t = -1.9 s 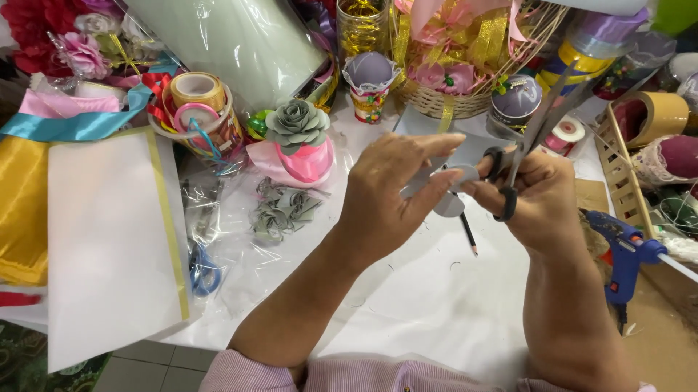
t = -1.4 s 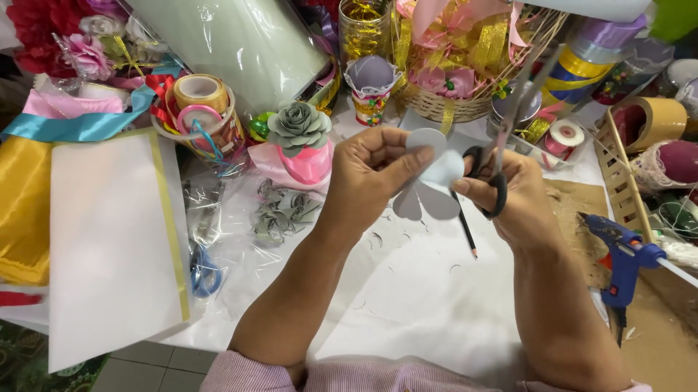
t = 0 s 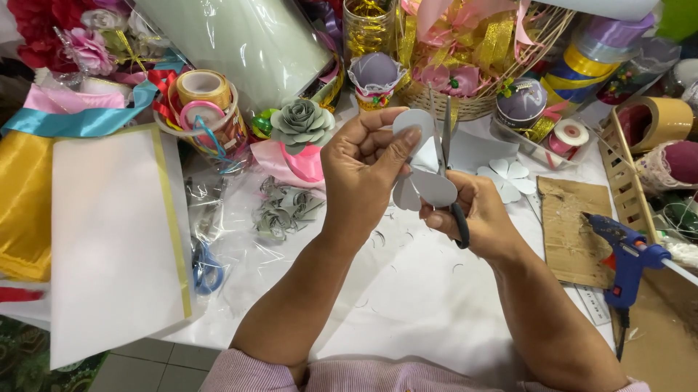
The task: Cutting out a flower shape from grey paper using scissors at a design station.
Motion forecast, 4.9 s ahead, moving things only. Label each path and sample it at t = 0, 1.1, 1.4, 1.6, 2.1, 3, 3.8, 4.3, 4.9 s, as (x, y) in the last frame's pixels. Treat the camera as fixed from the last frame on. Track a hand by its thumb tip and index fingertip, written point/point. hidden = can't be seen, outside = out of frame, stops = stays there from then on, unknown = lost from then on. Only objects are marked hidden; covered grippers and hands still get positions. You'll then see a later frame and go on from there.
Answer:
grey paper flower cutout: (420, 161) (427, 162) (428, 163) (429, 163) (424, 167) (388, 189) (388, 192) (374, 201) (362, 216)
black-handled scissors: (446, 174) (451, 169) (452, 168) (452, 168) (451, 171) (441, 180) (434, 179) (432, 194) (429, 206)
left hand: (418, 132)/(408, 114) (429, 143)/(420, 125) (431, 144)/(423, 128) (431, 146)/(424, 129) (428, 144)/(421, 129) (404, 162)/(380, 83) (405, 171)/(384, 87) (396, 184)/(381, 94) (386, 203)/(387, 110)
right hand: (416, 217)/(424, 207) (427, 211)/(438, 203) (427, 206)/(438, 203) (429, 207)/(441, 206) (425, 210)/(444, 209) (437, 232)/(454, 225) (429, 232)/(444, 222) (431, 239)/(453, 231) (438, 250)/(469, 239)

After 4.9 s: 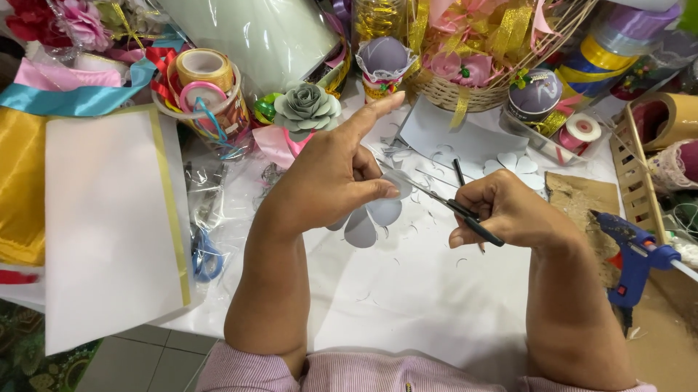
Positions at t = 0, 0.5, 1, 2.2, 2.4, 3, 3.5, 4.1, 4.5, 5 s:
grey paper flower cutout: (371, 207) (368, 209) (417, 194) (460, 135) (440, 122) (433, 123) (430, 121) (427, 120) (431, 122) (425, 116)
black-handled scissors: (438, 198) (438, 201) (568, 147) (569, 130) (502, 138) (486, 148) (484, 147) (479, 148) stops
left hand: (397, 194)/(402, 96) (397, 200)/(407, 101) (426, 154)/(435, 136) (468, 139)/(458, 138) (449, 125)/(435, 121) (448, 124)/(428, 117) (444, 128)/(423, 121) (446, 128)/(423, 119) (449, 131)/(428, 123) (438, 125)/(417, 120)
right hand: (447, 244)/(478, 234) (449, 246)/(484, 233) (476, 181)/(494, 154) (495, 146)/(504, 147) (470, 175)/(465, 168) (450, 186)/(449, 175) (449, 186)/(451, 177) (446, 185)/(449, 179) (448, 181)/(450, 182) (443, 180)/(451, 183)

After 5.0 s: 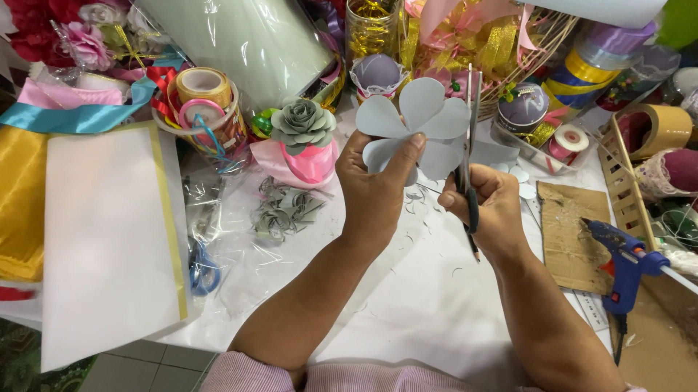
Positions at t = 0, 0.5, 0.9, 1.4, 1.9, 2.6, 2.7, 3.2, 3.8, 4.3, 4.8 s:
grey paper flower cutout: (414, 131) (396, 120) (385, 115) (378, 113) (379, 111) (381, 113) (401, 122) (439, 146) (462, 191) (471, 155) (414, 133)
black-handled scissors: (467, 160) (458, 160) (452, 167) (447, 172) (444, 172) (500, 153) (541, 161) (560, 174) (581, 139) (599, 152) (488, 152)
left hand: (427, 139)/(408, 135) (409, 124)/(391, 113) (397, 117)/(379, 109) (389, 114)/(371, 107) (388, 112)/(368, 106) (391, 118)/(368, 112) (409, 128)/(386, 119) (443, 154)/(417, 128) (456, 174)/(461, 182) (390, 124)/(463, 122) (434, 134)/(419, 113)
right hand: (435, 191)/(443, 194) (432, 200)/(442, 202) (431, 205)/(441, 207) (430, 208)/(441, 210) (428, 210)/(439, 213) (451, 179)/(454, 180) (463, 173)/(478, 162) (476, 171)/(494, 172) (530, 165)/(533, 180) (510, 166)/(525, 163) (461, 197)/(447, 182)

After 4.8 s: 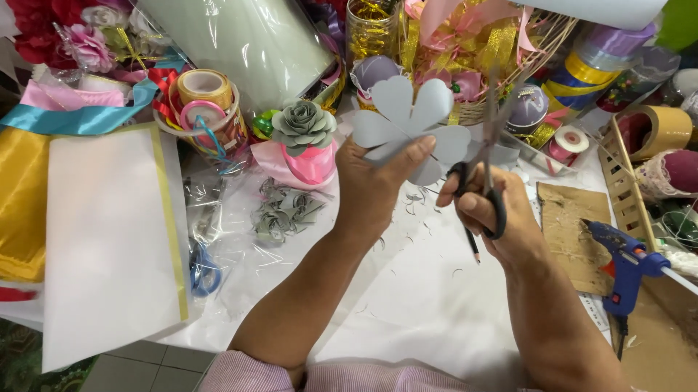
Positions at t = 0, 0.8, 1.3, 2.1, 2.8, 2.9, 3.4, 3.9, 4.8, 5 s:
grey paper flower cutout: (413, 134) (401, 138) (398, 139) (390, 132) (382, 127) (382, 127) (391, 133) (392, 132) (409, 140) (413, 145)
black-handled scissors: (487, 152) (459, 167) (457, 167) (454, 173) (447, 176) (448, 176) (449, 179) (450, 176) (462, 174) (471, 174)
left hand: (433, 135)/(418, 114) (428, 137)/(393, 108) (436, 138)/(382, 110) (423, 137)/(379, 106) (403, 134)/(367, 96) (402, 134)/(366, 98) (409, 141)/(371, 97) (412, 138)/(375, 98) (425, 148)/(386, 102) (432, 149)/(401, 114)
right hand: (460, 198)/(447, 183) (431, 216)/(429, 201) (430, 217)/(430, 204) (428, 217)/(434, 209) (429, 222)/(445, 220) (428, 222)/(445, 221) (433, 227)/(442, 218) (451, 228)/(437, 221) (453, 227)/(433, 214) (458, 225)/(437, 212)

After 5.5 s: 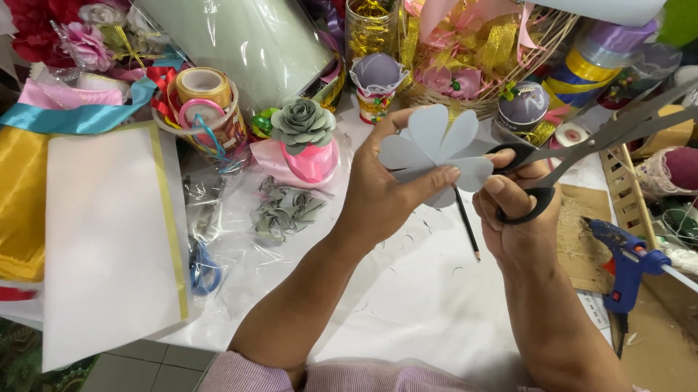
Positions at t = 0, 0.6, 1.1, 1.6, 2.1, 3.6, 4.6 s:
grey paper flower cutout: (437, 161) (448, 165) (456, 193) (456, 195) (448, 169) (406, 133) (413, 142)
black-handled scissors: (573, 152) (578, 145) (589, 140) (587, 142) (598, 137) (447, 175) (459, 174)
left hand: (457, 170)/(432, 115) (442, 166)/(432, 119) (458, 197)/(455, 132) (456, 200)/(456, 133) (449, 172)/(436, 110) (436, 142)/(423, 135) (440, 150)/(428, 141)
right hand: (491, 179)/(493, 165) (491, 165)/(507, 164) (496, 170)/(508, 159) (500, 168)/(512, 167) (523, 154)/(526, 164) (414, 218)/(416, 195) (421, 208)/(422, 199)

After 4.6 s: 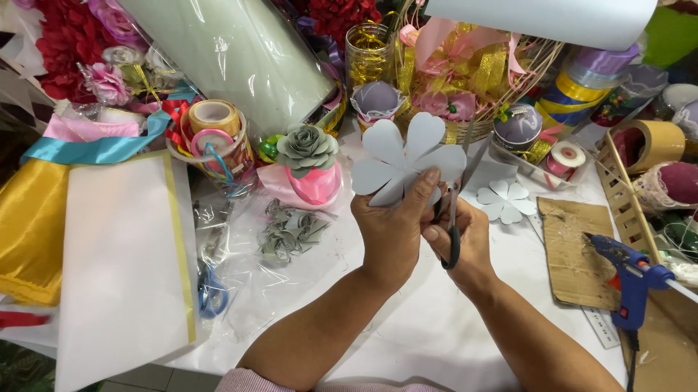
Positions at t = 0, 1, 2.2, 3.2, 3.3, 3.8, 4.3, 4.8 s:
grey paper flower cutout: (410, 166) (419, 168) (429, 193) (432, 191) (431, 191) (431, 192) (421, 193) (414, 196)
black-handled scissors: (456, 194) (488, 170) (530, 175) (450, 192) (450, 192) (452, 191) (447, 192) (446, 192)
left hand: (435, 173)/(425, 165) (438, 183)/(425, 172) (436, 176)/(420, 137) (432, 165)/(429, 157) (431, 164)/(426, 152) (431, 167)/(421, 136) (415, 167)/(396, 123) (421, 172)/(395, 119)
right hand: (421, 228)/(422, 219) (464, 209)/(443, 203) (478, 197)/(492, 193) (424, 222)/(447, 217) (425, 224)/(446, 220) (426, 224)/(445, 224) (422, 229)/(439, 228) (428, 234)/(448, 233)

